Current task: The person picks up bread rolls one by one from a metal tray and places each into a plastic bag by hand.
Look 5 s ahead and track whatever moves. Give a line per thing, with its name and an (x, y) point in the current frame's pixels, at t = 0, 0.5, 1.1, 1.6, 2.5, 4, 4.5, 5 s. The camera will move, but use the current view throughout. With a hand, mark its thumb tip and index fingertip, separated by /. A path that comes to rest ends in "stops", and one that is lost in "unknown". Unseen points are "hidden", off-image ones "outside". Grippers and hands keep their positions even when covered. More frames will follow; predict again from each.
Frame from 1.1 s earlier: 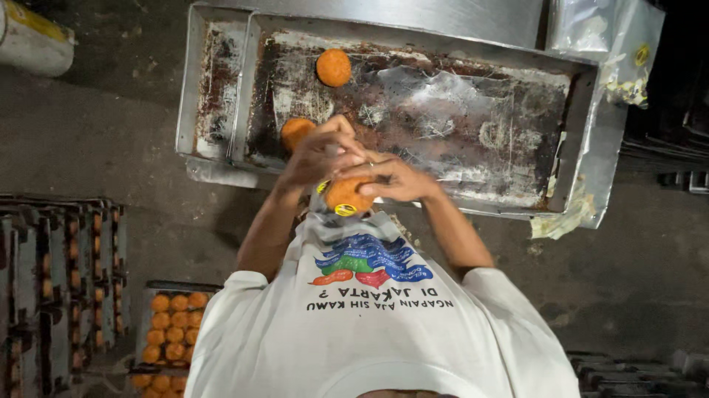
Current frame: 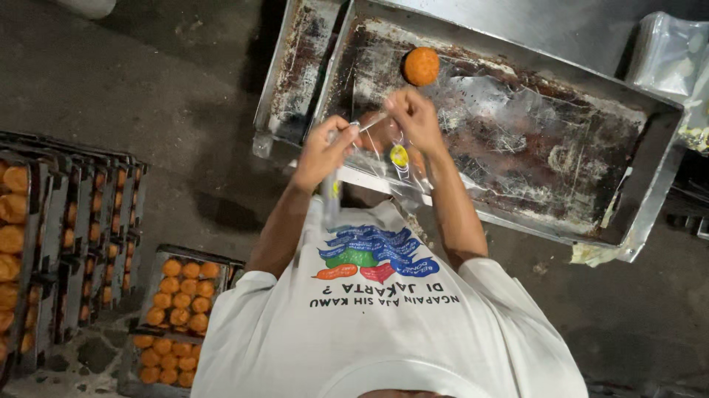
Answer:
round orange bread roll: (376, 132) (399, 107) (386, 182) (471, 43) hidden hidden hidden hidden
round orange bread roll: (414, 161) (414, 161) (414, 161) (414, 161) (414, 161) (414, 161) (414, 161) (424, 111)
bundle of clear plastic bags: (331, 193) (329, 190) (339, 195) (347, 160) (322, 184) (353, 191) (335, 190) (340, 192)
clear plastic bag with yellow label: (393, 153) (354, 189) (372, 199) (470, 45) hidden hidden hidden hidden
clear plastic bag with yellow label: hidden hidden hidden hidden hidden (367, 173) (406, 171) (370, 184)
left hand: (353, 130)/(356, 136) (368, 166)/(374, 159) (382, 185)/(387, 175) (349, 118)/(354, 96) (364, 133)/(358, 138) (380, 130)/(369, 135) (380, 145)/(376, 151) (382, 168)/(384, 162)
right hand: (390, 105)/(393, 110) (413, 127)/(427, 88) (398, 189)/(383, 169) (465, 69)/(456, 73) (414, 63)/(419, 60) (372, 149)/(388, 162) (428, 129)/(429, 126) (436, 132)/(459, 93)

